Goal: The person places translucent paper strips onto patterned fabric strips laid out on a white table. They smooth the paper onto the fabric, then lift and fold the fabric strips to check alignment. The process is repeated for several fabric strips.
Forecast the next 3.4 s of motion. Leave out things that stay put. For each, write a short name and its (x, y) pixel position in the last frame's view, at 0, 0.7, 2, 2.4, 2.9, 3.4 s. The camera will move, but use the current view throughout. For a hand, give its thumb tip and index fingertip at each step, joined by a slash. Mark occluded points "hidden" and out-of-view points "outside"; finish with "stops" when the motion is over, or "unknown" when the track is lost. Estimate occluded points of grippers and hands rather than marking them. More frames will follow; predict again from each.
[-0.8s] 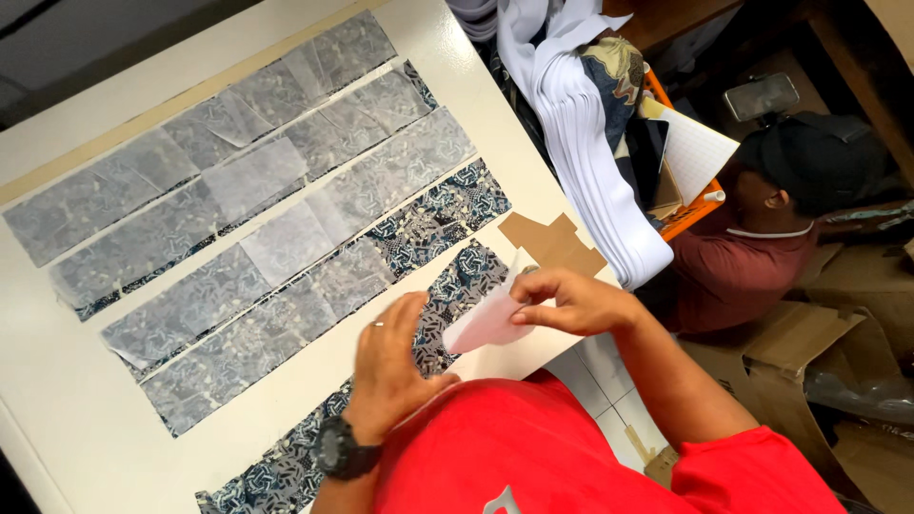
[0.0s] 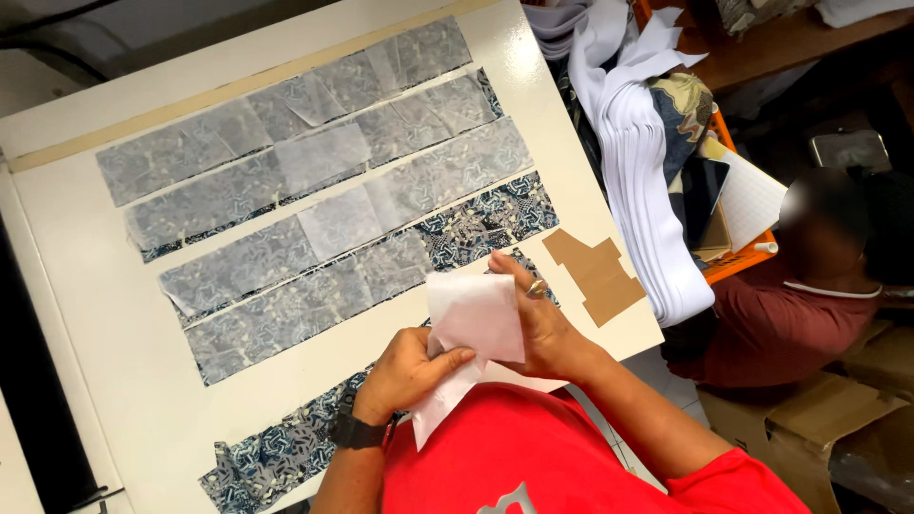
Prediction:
translucent white paper strip: (463, 347) (445, 372) (437, 236) (435, 236) stops
left hand: (466, 354)/(462, 356) (438, 386)/(418, 381) (337, 258)/(330, 274) (335, 261)/(327, 274) (352, 264)/(320, 257) (386, 298)/(325, 277)
right hand: (482, 352)/(502, 280) (481, 326)/(472, 304) (535, 195)/(543, 198) (537, 193)/(548, 183) (535, 196)/(538, 185) (464, 251)/(471, 208)

